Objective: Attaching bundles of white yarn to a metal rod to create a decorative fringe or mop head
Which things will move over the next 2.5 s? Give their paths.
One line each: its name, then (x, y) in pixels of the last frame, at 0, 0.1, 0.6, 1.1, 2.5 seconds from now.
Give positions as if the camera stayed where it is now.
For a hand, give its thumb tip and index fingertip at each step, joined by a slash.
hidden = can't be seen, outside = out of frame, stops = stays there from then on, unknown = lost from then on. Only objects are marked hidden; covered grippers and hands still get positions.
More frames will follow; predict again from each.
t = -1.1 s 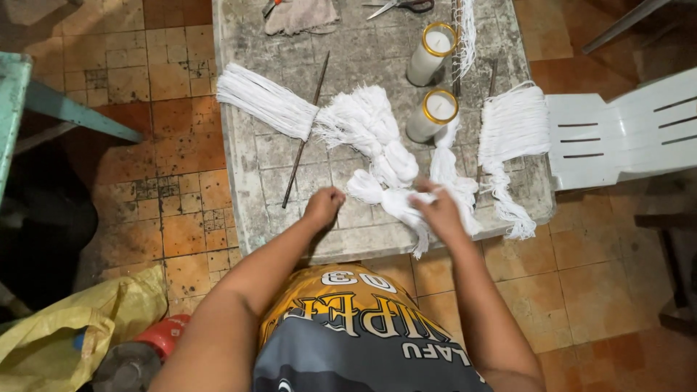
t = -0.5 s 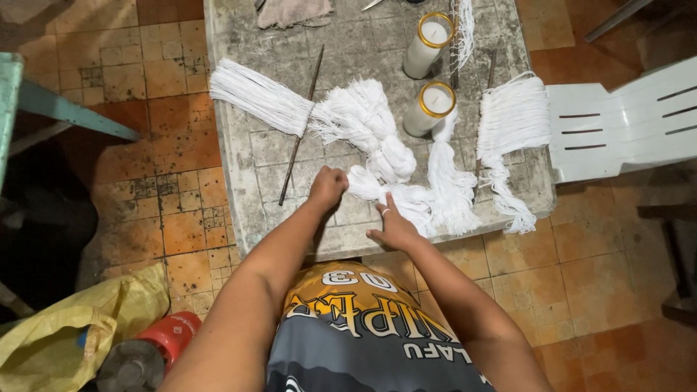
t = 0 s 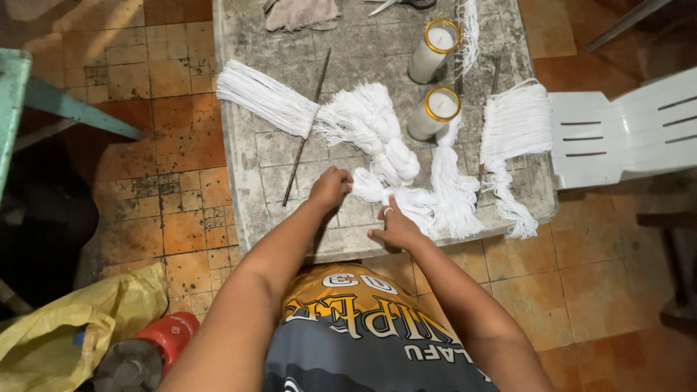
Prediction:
white yarn strand: hidden hidden hidden (326, 204) (332, 218)
left hand: (352, 187)/(351, 182) (354, 188)/(353, 185) (206, 119)/(206, 125) (329, 201)/(329, 192) (255, 214)/(254, 210)
right hand: (366, 236)/(379, 222) (366, 235)/(380, 224) (367, 234)/(380, 229) (322, 214)/(322, 199) (361, 199)/(355, 203)

